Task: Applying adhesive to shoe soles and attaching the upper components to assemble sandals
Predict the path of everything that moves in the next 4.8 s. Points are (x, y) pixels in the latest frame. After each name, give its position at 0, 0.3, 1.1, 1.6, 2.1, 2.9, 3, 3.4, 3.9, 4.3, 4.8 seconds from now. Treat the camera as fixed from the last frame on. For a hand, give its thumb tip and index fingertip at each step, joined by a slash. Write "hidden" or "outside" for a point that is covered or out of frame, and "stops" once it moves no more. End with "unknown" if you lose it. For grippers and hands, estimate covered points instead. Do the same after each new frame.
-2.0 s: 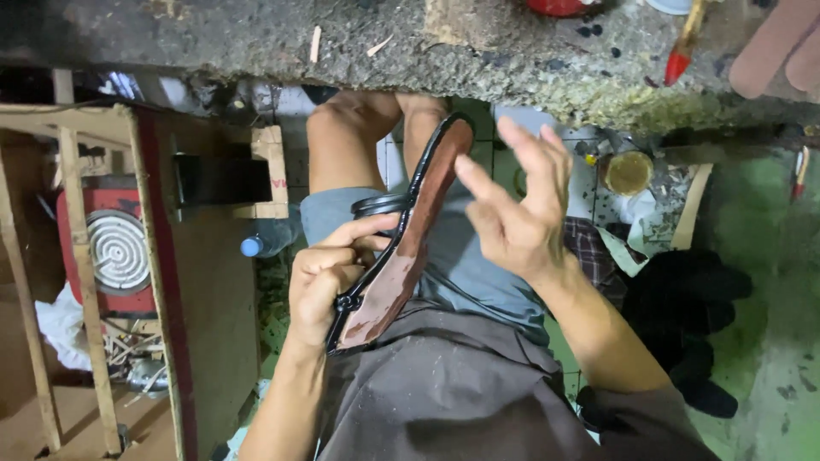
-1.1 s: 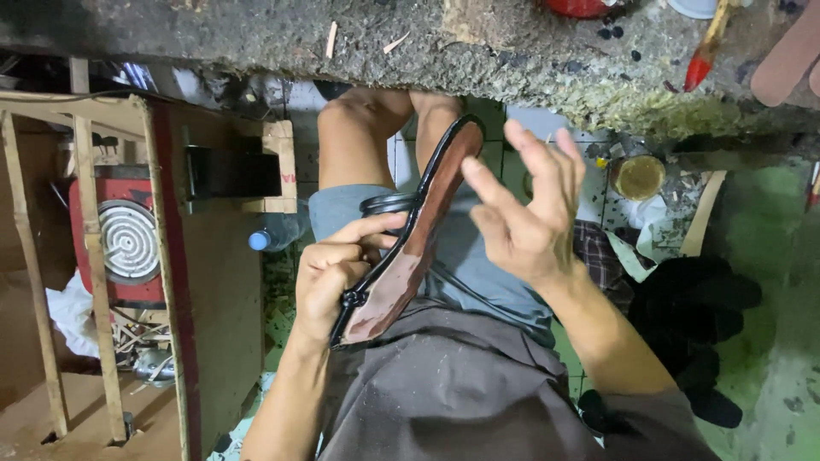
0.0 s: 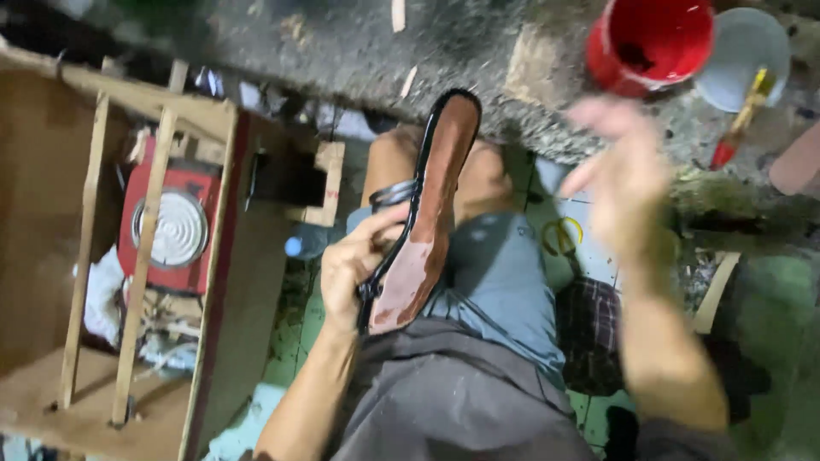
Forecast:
black strappy sandal with brown sole: (427, 215) (438, 219) (443, 224) (448, 223) (428, 210) (455, 200) (462, 203) (490, 204) (496, 201) (501, 195) (494, 189)
left hand: (376, 262)/(376, 271) (393, 255)/(374, 285) (400, 264)/(378, 292) (404, 259)/(381, 290) (385, 251)/(405, 237) (404, 253)/(424, 266) (406, 251)/(431, 260) (421, 229)/(465, 211) (438, 216)/(476, 198) (435, 213)/(471, 200) (438, 202)/(478, 196)
right hand: (599, 149)/(584, 119) (469, 286)/(441, 236) (464, 262)/(452, 216) (462, 276)/(447, 234) (646, 71)/(624, 41) (467, 298)/(440, 263) (462, 303)/(440, 264) (479, 296)/(459, 255) (518, 314)/(498, 258) (502, 280)/(478, 245) (459, 286)/(453, 248)

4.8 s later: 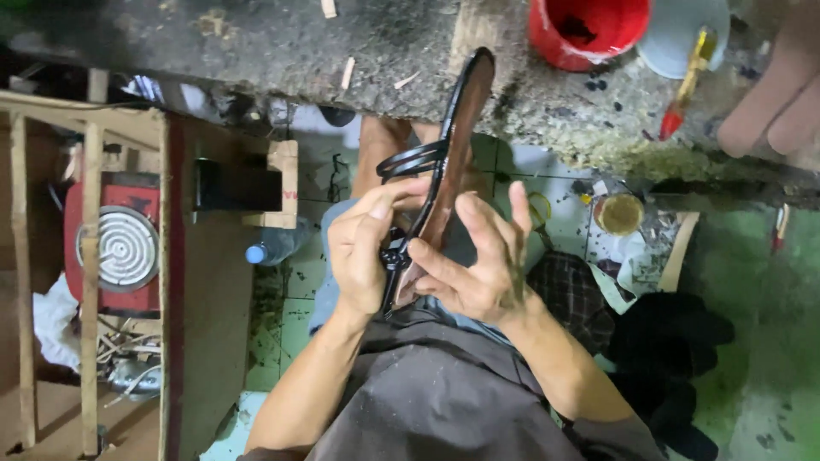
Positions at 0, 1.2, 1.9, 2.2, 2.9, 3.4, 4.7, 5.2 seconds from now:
black strappy sandal with brown sole: (441, 182) (416, 185) (431, 182) (434, 184) (421, 196) (422, 191) (410, 193) (368, 201)
left hand: (383, 201)/(426, 190) (348, 187)/(352, 228) (356, 203)/(394, 185) (367, 207)/(411, 220) (361, 202)/(405, 191) (362, 193)/(403, 181) (333, 191)/(380, 192) (345, 231)/(324, 216)
right hand: (420, 282)/(409, 244) outside (432, 278)/(410, 233) (437, 285)/(408, 250) (431, 281)/(407, 236) (434, 280)/(400, 244) (509, 162)/(496, 133) (605, 35)/(573, 48)

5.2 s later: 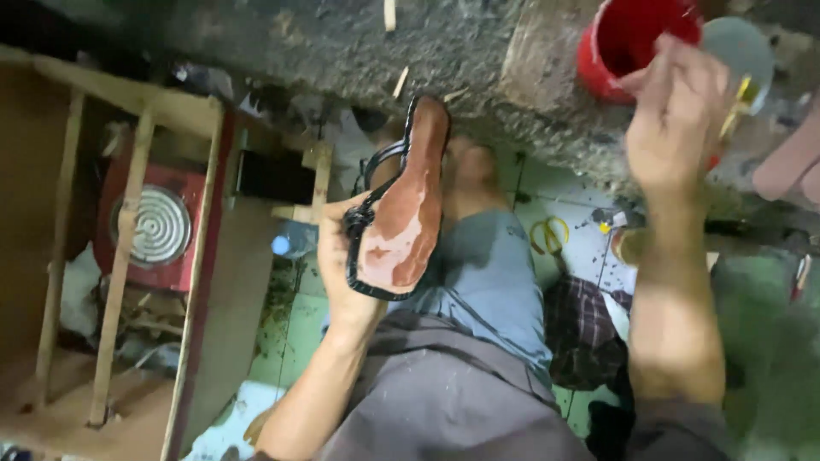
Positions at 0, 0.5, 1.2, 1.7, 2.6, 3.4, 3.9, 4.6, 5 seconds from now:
black strappy sandal with brown sole: (407, 202) (432, 212) (443, 237) (461, 254) (470, 251) (450, 243) (470, 255) (461, 265) (458, 258)
left hand: (384, 228)/(364, 212) (391, 245)/(392, 248) (401, 258)/(410, 257) (430, 252)/(441, 246) (442, 241)/(458, 225) (411, 223)/(417, 197) (445, 230)/(455, 217) (434, 243)/(448, 226) (430, 231)/(443, 217)
right hand: (658, 64)/(621, 73) (443, 331)/(408, 285) (456, 325)/(423, 286) (456, 345)/(431, 296) (456, 320)/(437, 273) (675, 58)/(660, 40) (473, 328)/(445, 266) (472, 327)/(445, 269) (467, 327)/(441, 272)

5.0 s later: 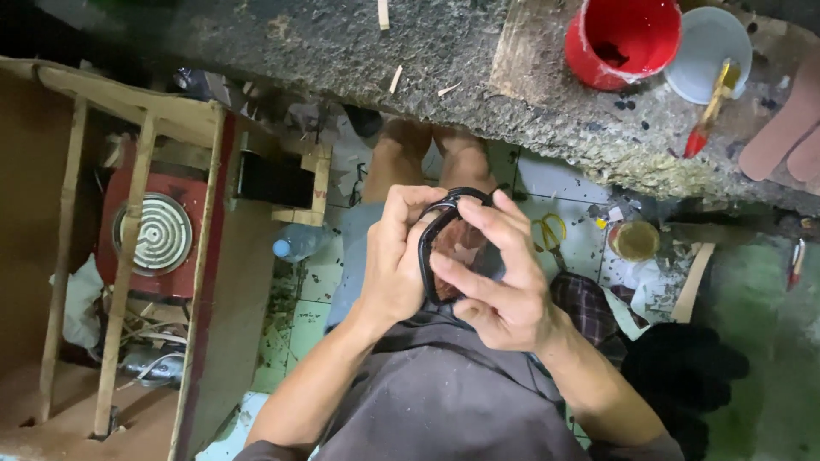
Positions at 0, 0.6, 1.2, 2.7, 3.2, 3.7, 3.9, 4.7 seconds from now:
black strappy sandal with brown sole: (456, 241) (459, 251) (464, 255) (477, 289) (485, 298) (484, 301) (483, 309) (480, 301)
left hand: (428, 215)/(440, 202) (443, 221)/(454, 216) (449, 220)/(458, 218) (460, 227)/(463, 231) (460, 222)/(464, 226) (455, 216)/(462, 218) (455, 214)/(462, 216) (435, 206)/(444, 203)
right hand: (467, 303)/(440, 253) (465, 288)/(442, 241) (476, 291)/(450, 243) (470, 282)/(439, 236) (478, 276)/(437, 239) (479, 267)/(438, 236) (481, 265)/(439, 235) (489, 302)/(442, 278)

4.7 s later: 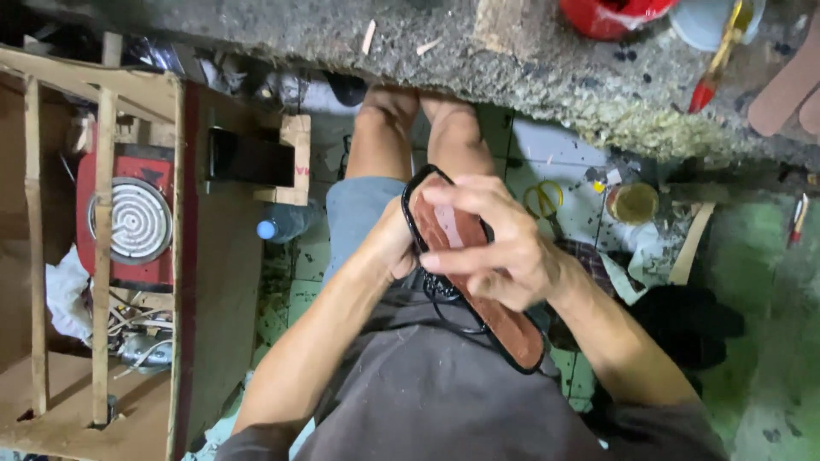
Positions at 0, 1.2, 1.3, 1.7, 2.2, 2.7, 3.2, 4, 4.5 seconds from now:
black strappy sandal with brown sole: (471, 277) (473, 271) (456, 223) (446, 167) (455, 181) (431, 225) (455, 217) (466, 187) (444, 210)
left hand: (421, 178)/(431, 174) (406, 175)/(417, 164) (394, 173)/(404, 161) (402, 177)/(411, 165) (410, 184)/(420, 176) (398, 174)/(407, 174) (447, 178)/(444, 184) (424, 203)/(415, 184) (382, 220)/(376, 209)
right hand: (475, 283)/(426, 258) (482, 257)/(441, 235) (521, 246)/(479, 223) (454, 259)/(498, 193) (361, 387)/(349, 377) (455, 260)/(429, 210) (465, 267)/(435, 210) (486, 242)/(472, 225) (471, 264)/(459, 220)

